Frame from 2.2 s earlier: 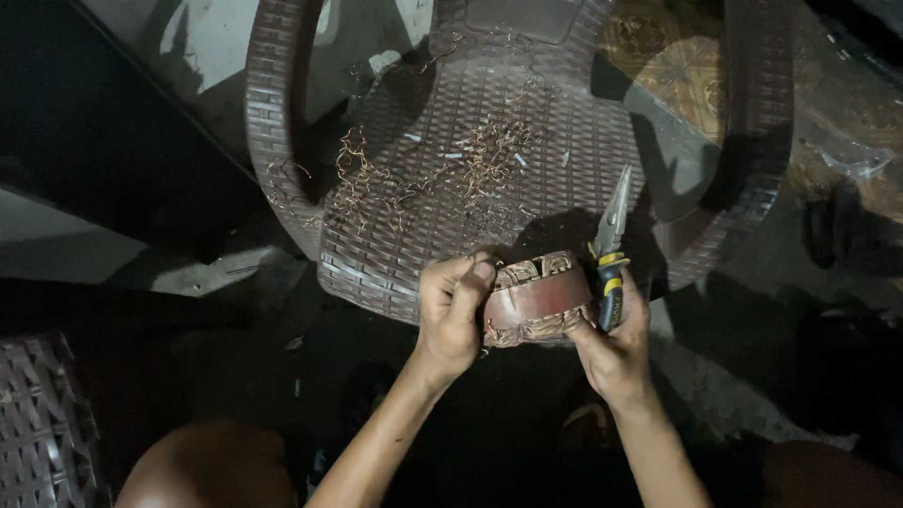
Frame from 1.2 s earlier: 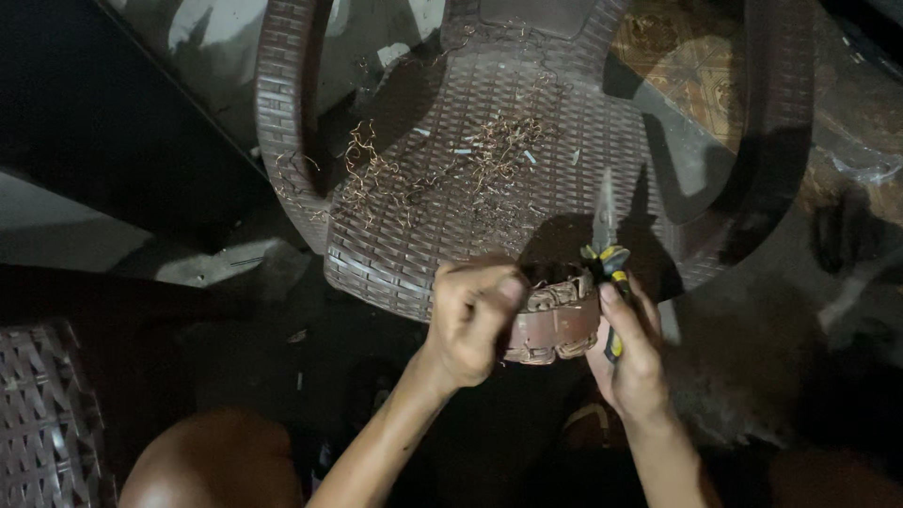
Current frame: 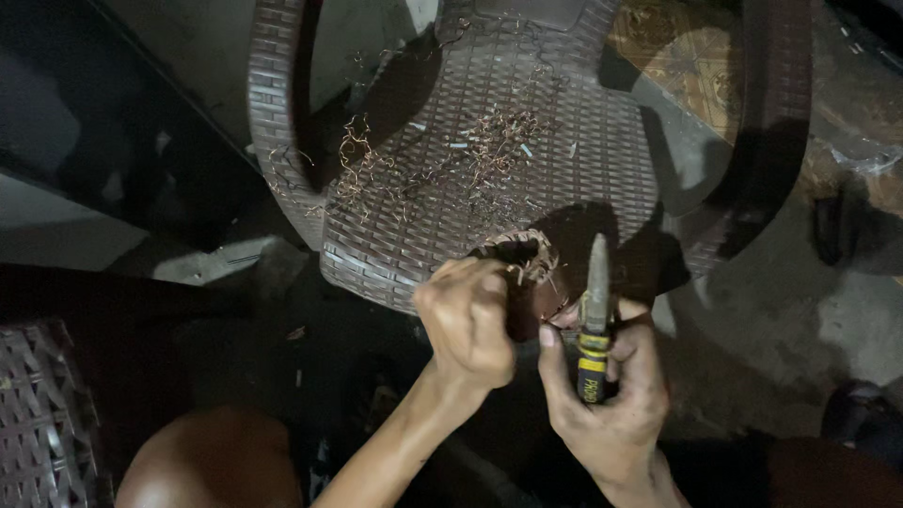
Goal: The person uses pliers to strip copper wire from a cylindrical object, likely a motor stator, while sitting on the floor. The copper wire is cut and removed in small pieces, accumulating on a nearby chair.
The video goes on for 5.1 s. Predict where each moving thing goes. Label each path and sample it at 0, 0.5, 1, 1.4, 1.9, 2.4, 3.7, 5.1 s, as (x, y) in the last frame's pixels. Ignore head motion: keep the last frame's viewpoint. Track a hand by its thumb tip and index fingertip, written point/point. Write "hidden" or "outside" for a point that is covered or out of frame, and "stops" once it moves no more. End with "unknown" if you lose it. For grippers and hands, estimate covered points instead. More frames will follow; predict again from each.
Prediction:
motor stator with copper windings: (526, 282) (508, 284) (529, 324) (533, 343) (537, 361) (540, 363) (609, 373) (556, 404)
yellow and black needle-nose pliers: (595, 325) (652, 264) (651, 280) (658, 296) (668, 314) (673, 315) hidden (644, 371)
left hand: (494, 285)/(492, 300) (436, 227)/(463, 255) (446, 224)/(506, 238) (438, 231)/(471, 277) (404, 255)/(454, 324) (400, 240)/(457, 320) (490, 229)/(544, 316) (471, 230)/(513, 338)
right hand: (542, 333)/(586, 340) (635, 304)/(637, 254) (607, 368)/(634, 282) (623, 391)/(635, 334) (642, 397)/(644, 321) (641, 398)/(649, 308) (625, 339)/(601, 320) (657, 331)/(623, 324)

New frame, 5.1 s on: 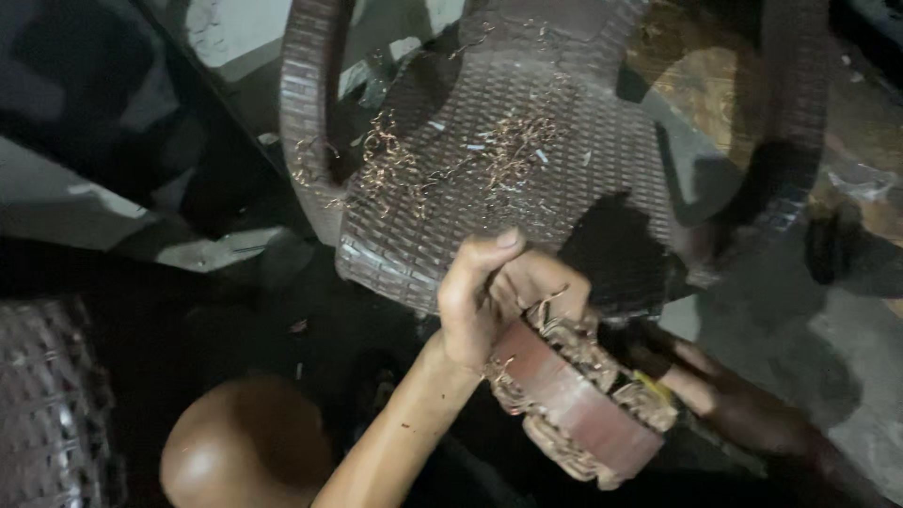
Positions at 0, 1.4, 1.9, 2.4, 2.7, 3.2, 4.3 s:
motor stator with copper windings: (580, 401) (577, 333) (547, 293) (504, 272) (509, 277) (510, 279) (519, 282)
yellow and black needle-nose pliers: (652, 378) (708, 280) (647, 301) (541, 333) (545, 322) (555, 315) (560, 312)
left hand: (503, 227)/(537, 335) (566, 260)/(576, 302) (506, 231)/(517, 266) (456, 219)/(484, 238) (462, 224)/(488, 236) (470, 226)/(503, 235) (467, 235)/(503, 240)
right hand: (667, 339)/(632, 331) (626, 334)/(669, 286) (611, 335)/(636, 316) (546, 379)/(536, 355) (545, 364)/(540, 349) (555, 350)/(550, 333) (557, 355)/(553, 341)

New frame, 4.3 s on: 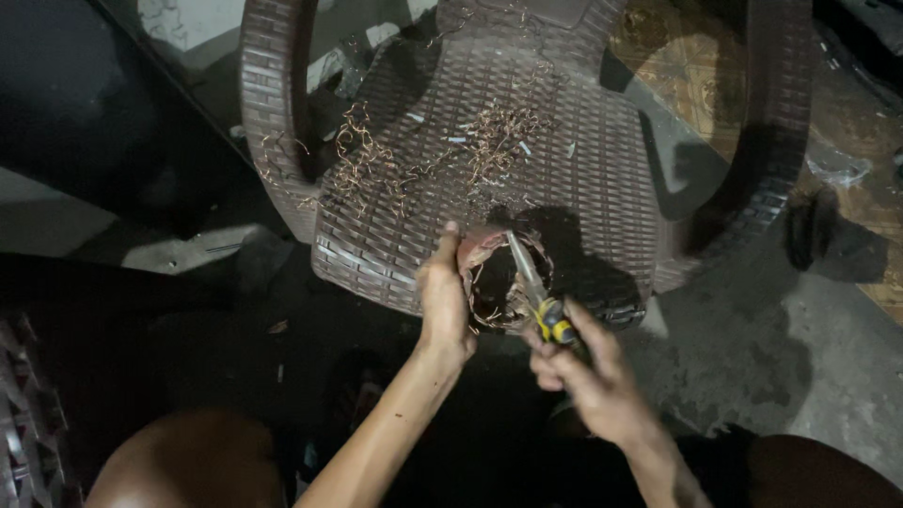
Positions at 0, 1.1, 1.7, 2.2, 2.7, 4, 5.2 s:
motor stator with copper windings: (504, 277) (513, 274) (511, 278) (513, 275) (515, 273) (481, 283) (462, 279)
yellow and black needle-nose pliers: (546, 306) (574, 347) (594, 345) (579, 335) (590, 341) (567, 347) (547, 334)
left hand: (448, 229)/(485, 233) (439, 219)/(481, 240) (436, 211)/(466, 254) (453, 216)/(478, 264) (489, 218)/(492, 254) (497, 231)/(477, 264) (487, 234)/(482, 250)
right hand: (543, 351)/(539, 335) (610, 405)/(569, 355) (615, 395)/(583, 340) (602, 381)/(565, 336) (626, 391)/(576, 344) (581, 359)/(578, 385) (563, 328)/(570, 376)

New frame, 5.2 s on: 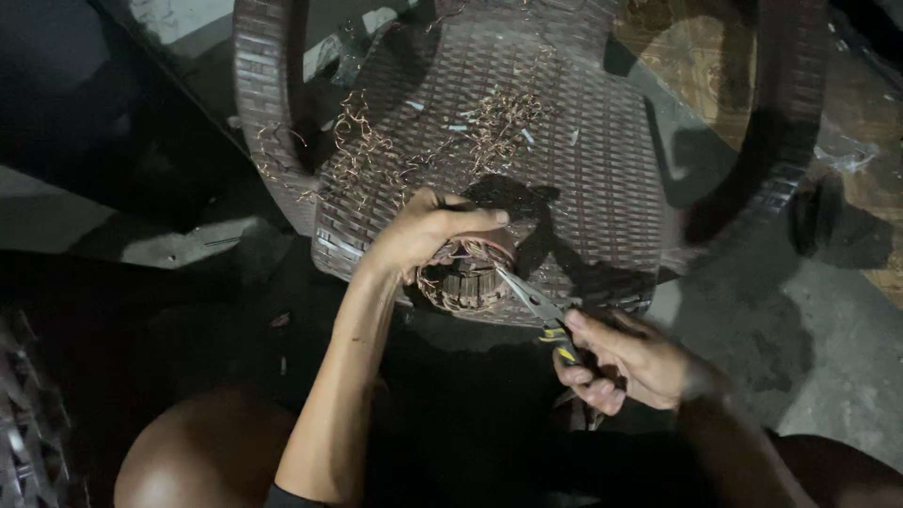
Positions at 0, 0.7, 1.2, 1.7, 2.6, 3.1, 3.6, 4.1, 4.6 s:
motor stator with copper windings: (468, 265) (484, 277) (484, 277) (482, 275) (476, 273) (488, 250) stops
yellow and black needle-nose pliers: (556, 322) (590, 350) (586, 345) (572, 333) (565, 317) (561, 323) (557, 322) (550, 317) (561, 306)
left hand: (495, 220)/(489, 236) (526, 237)/(516, 248) (533, 240)/(523, 246) (518, 232)/(513, 244) (517, 227)/(511, 242) (487, 217)/(479, 237) (464, 220)/(468, 236) (476, 202)/(473, 226) (481, 205)/(478, 224)
right hand: (572, 316)/(578, 365) (622, 350)/(600, 352) (607, 335)/(592, 375) (572, 362)/(563, 370) (567, 353)/(570, 331) (571, 350)/(556, 342) (559, 351)/(543, 342) (545, 356)/(535, 330) (631, 325)/(595, 312)

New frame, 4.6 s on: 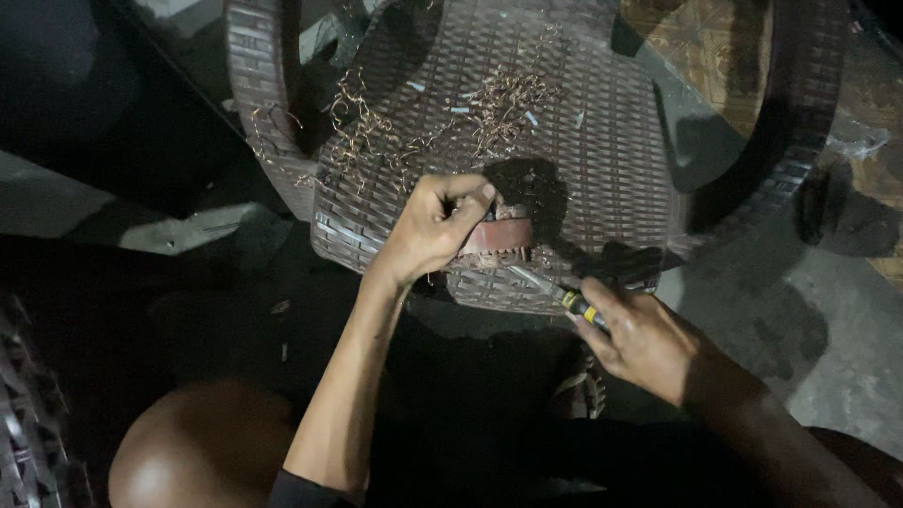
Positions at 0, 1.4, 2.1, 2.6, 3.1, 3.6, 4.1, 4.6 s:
motor stator with copper windings: (494, 236) (498, 220) (502, 220) (505, 221) (505, 223) stops
yellow and black needle-nose pliers: (567, 298) (582, 296) (588, 306) (588, 303) (584, 303) (583, 299) (582, 283) (580, 307)
left hand: (490, 194)/(486, 214) (495, 169)/(495, 198) (501, 172)/(491, 204) (502, 175)/(494, 204) (505, 174)/(492, 208) (509, 171)/(505, 203) (504, 171)/(495, 212) (501, 166)/(486, 211)
right hand: (638, 318)/(601, 304) (600, 323)/(585, 331) (619, 303)/(599, 350) (623, 300)/(609, 343) (612, 302)/(598, 348) (584, 321)/(578, 331) (601, 307)/(596, 281) (594, 332)/(576, 339)

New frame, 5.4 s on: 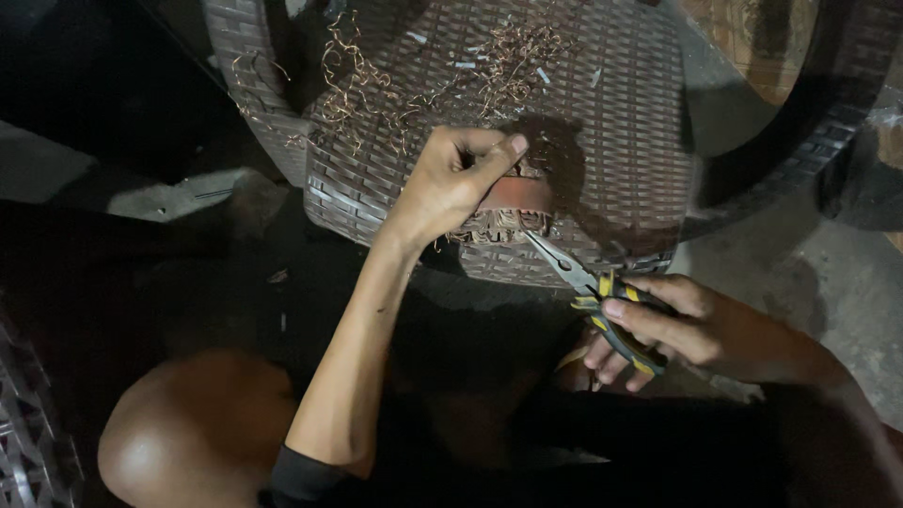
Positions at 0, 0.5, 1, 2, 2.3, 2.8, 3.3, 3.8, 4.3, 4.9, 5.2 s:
yellow and black needle-nose pliers: (593, 289) (601, 297) (595, 292) (603, 285) (584, 304) (578, 291) (587, 282) (589, 284) (575, 297) (586, 275) (590, 302)
left hand: (520, 145)/(515, 182) (540, 156)/(520, 199) (540, 164)/(520, 201) (527, 137)/(512, 184) (524, 139)/(502, 188) (529, 149)/(510, 192) (530, 150)/(510, 197) (530, 144)/(515, 185) (527, 142)/(499, 191) (516, 135)/(487, 190) (518, 137)/(493, 186)
right hand: (619, 313)/(599, 331) (609, 310)/(627, 354) (609, 315)/(581, 328) (612, 339)/(589, 305) (611, 326)/(583, 346) (603, 295)/(574, 328) (574, 311)/(585, 319) (611, 326)/(612, 314) (592, 305)/(577, 334) (616, 298)/(601, 255) (598, 357)/(567, 321)

